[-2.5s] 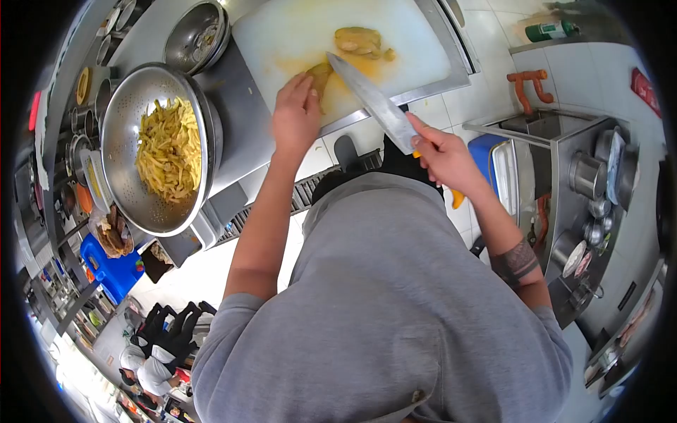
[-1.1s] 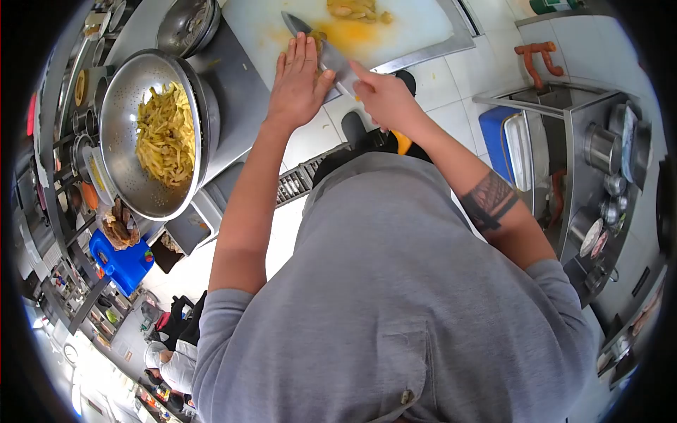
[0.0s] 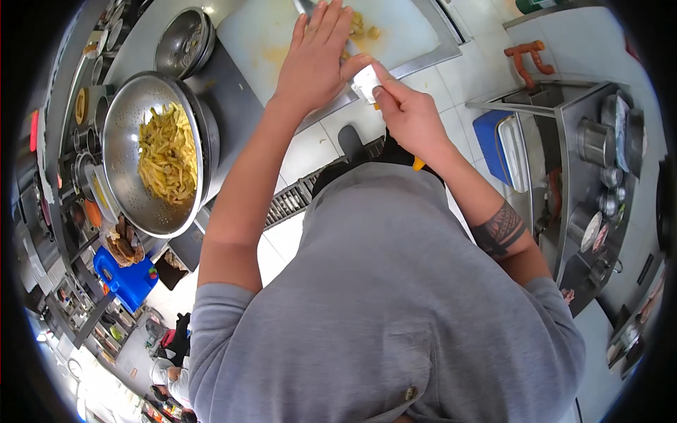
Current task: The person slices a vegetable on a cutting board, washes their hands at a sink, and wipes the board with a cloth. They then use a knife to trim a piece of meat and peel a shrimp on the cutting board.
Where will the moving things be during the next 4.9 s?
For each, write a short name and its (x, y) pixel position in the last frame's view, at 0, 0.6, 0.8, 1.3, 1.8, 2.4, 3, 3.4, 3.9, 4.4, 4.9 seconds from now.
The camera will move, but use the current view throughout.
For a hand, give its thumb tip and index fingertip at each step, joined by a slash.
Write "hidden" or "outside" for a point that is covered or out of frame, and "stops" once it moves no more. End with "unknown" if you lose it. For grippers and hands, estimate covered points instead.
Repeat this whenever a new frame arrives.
chef's knife with yellow handle: (366, 85) (405, 99) (400, 103) (359, 83) (340, 85) (349, 121) (409, 125) (382, 104) (356, 84) (392, 42) (362, 81)
left hand: (367, 56)/(343, 6) (333, 29)/(356, 12) (305, 38)/(298, 15) (325, 78)/(313, 51) (326, 79)/(312, 50) (325, 78)/(308, 49) (294, 66)/(284, 54) (306, 68)/(299, 58) (304, 64)/(302, 56) (356, 84)/(366, 75) (296, 75)/(300, 61)
right hand: (378, 92)/(372, 66) (432, 121)/(422, 101) (429, 127)/(420, 106) (377, 95)/(370, 79) (353, 93)/(347, 74) (364, 128)/(358, 105) (435, 151)/(429, 134) (401, 129)/(406, 126) (389, 108)/(395, 103) (414, 61)/(425, 60) (388, 100)/(397, 95)

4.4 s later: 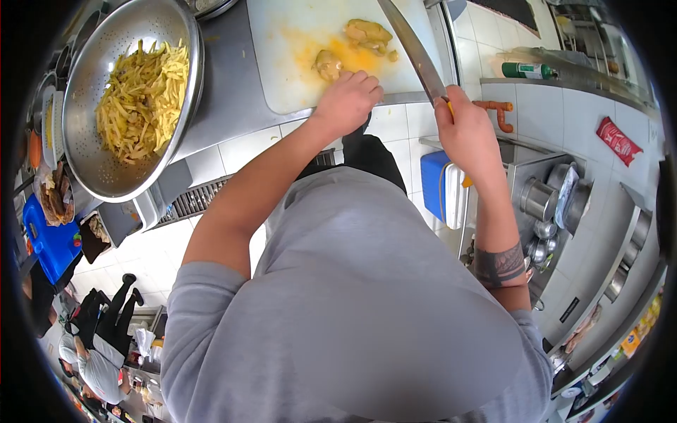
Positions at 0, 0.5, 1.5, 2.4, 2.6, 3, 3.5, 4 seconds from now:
chef's knife with yellow handle: (428, 76) (380, 97) (354, 83) (356, 84) (344, 78) (342, 75) (336, 88) (334, 97)
left hand: (365, 96)/(377, 91) (317, 65)/(327, 53) (330, 64)/(330, 57) (324, 60)/(323, 54) (322, 62)/(322, 56) (321, 60)/(321, 56) (317, 64)/(318, 60) (314, 66)/(315, 62)
right hand: (440, 100)/(447, 102) (398, 122)/(406, 121) (376, 117)/(376, 113) (376, 116)/(377, 109) (366, 117)/(365, 110) (358, 104)/(361, 96) (355, 118)/(355, 113) (349, 133)/(352, 126)

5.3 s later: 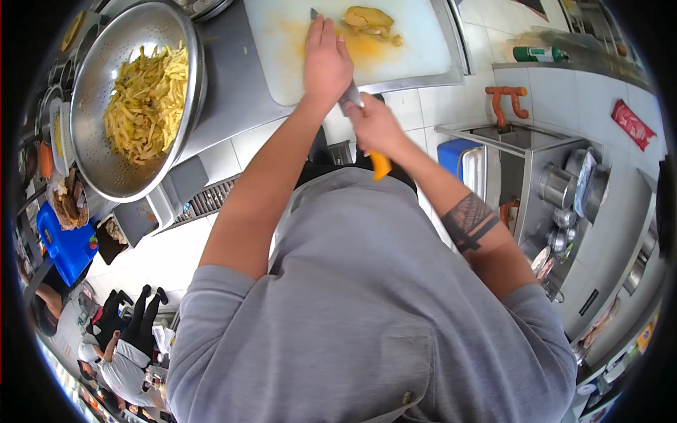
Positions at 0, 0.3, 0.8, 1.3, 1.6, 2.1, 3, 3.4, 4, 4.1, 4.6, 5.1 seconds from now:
chef's knife with yellow handle: (349, 95) (272, 91) (318, 57) (454, 94) (447, 93) (379, 82) (355, 72) (353, 70) (345, 80) (342, 71) (338, 76) (348, 67)
yellow pickled vegetable slices: (367, 18) (367, 18) (367, 18) (374, 19) (362, 22) (315, 60) (331, 60) (331, 60) (330, 62) (330, 62) (331, 58) (316, 60)
left hand: (339, 34)/(330, 16) (246, 22)/(216, 0) (115, 56)/(112, 53) (369, 20)/(360, 8) (367, 28)/(360, 17) (300, 44)/(298, 29) (323, 55)/(322, 53) (321, 56)/(320, 53) (318, 54)/(316, 50) (317, 53)/(317, 51) (304, 51)/(303, 45) (295, 49)/(300, 42)
right hand: (347, 103)/(352, 110) (271, 99)/(284, 108) (319, 82)/(326, 84) (447, 111)/(446, 123) (442, 112)/(441, 126) (393, 111)/(402, 117) (380, 105)/(381, 98) (377, 104)/(379, 96) (367, 113)/(369, 105) (368, 106)/(370, 101) (359, 109)/(361, 102) (374, 95)/(372, 93)

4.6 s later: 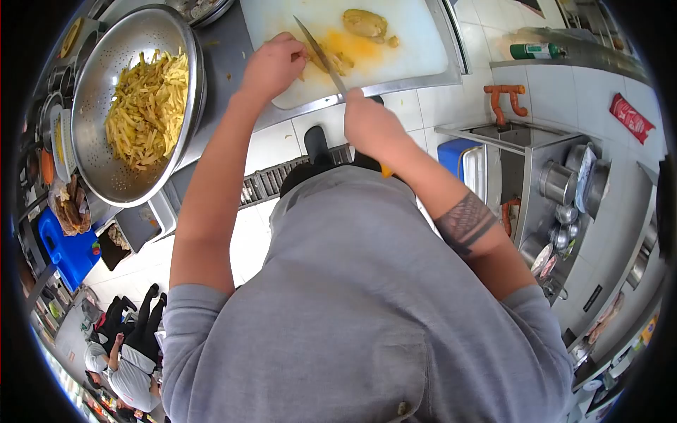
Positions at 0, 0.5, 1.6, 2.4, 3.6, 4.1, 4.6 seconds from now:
chef's knife with yellow handle: (335, 78) (345, 69) (328, 66) (321, 71) (309, 77) (340, 77) (390, 90)
yellow pickled vegetable slices: (328, 61) (313, 64) (311, 65) (320, 59) (320, 57) (308, 56) (334, 58)
left hand: (302, 54)/(301, 49) (293, 53)/(297, 46) (295, 58)/(296, 53) (289, 54)/(292, 49) (285, 55)/(288, 51) (332, 59)/(281, 19) (332, 43)/(313, 20)
right hand: (357, 111)/(360, 104) (372, 97)/(369, 94) (349, 96)/(351, 91) (339, 100)/(340, 93) (326, 110)/(328, 102) (367, 101)/(371, 81) (409, 108)/(406, 115)

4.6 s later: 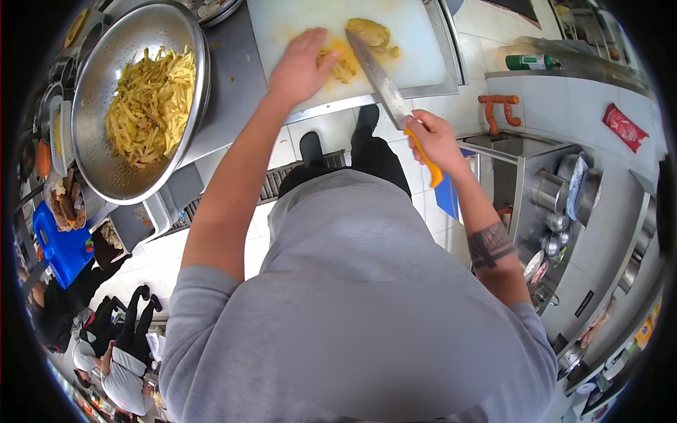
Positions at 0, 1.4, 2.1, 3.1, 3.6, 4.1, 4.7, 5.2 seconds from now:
chef's knife with yellow handle: (390, 99) (410, 83) (426, 70) (431, 51) (410, 61) (414, 50) (406, 45) (393, 54)
yellow pickled vegetable chunk: (369, 33) (369, 33) (369, 33) (391, 43) (392, 49) (391, 48) (390, 41) (386, 35)
left hand: (337, 51)/(319, 27) (243, 53)/(236, 39) (287, 42)/(279, 24) (385, 35)/(387, 29) (384, 39)/(386, 34) (384, 37)/(383, 33) (380, 38)/(377, 33) (374, 42)/(373, 36)
right hand: (408, 117)/(405, 123) (419, 114)/(416, 125) (433, 84)/(433, 93) (453, 77)/(455, 73) (430, 89)/(430, 86) (433, 76)/(433, 71) (421, 69)/(423, 65) (408, 81)/(409, 78)

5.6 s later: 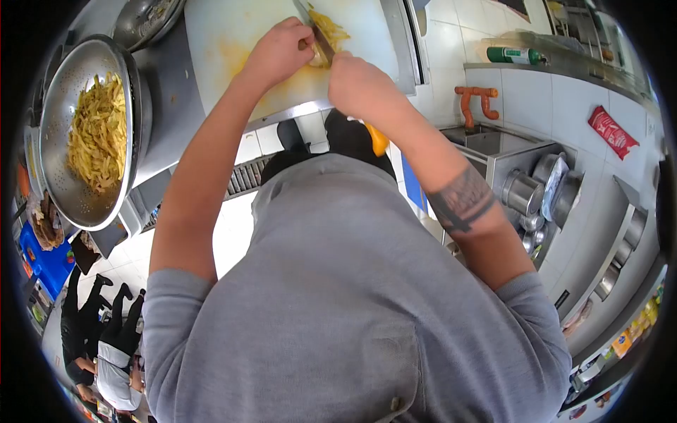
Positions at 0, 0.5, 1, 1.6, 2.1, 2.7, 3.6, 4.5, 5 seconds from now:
chef's knife with yellow handle: (326, 51) (318, 62) (314, 72) (310, 68) (334, 68) (378, 57) (110, 152) (329, 79) (148, 129)
yellow pickled vegetable chunk: (325, 37) (323, 41) (323, 41) (323, 44) (319, 39) (325, 36) (86, 119) hidden hidden
left hand: (308, 50)/(307, 43) (304, 49)/(301, 44) (298, 52)/(296, 48) (294, 57)/(292, 51) (346, 63)/(291, 12) (340, 39)/(316, 5) (65, 125)/(61, 121) (301, 33)/(303, 22) (111, 95)/(78, 102)
right hand: (339, 85)/(345, 80) (331, 94)/(335, 88) (325, 106)/(330, 97) (321, 101)/(326, 94) (366, 98)/(368, 76) (393, 77)/(388, 77) (123, 158)/(134, 160) (342, 97)/(340, 103) (171, 129)/(186, 134)

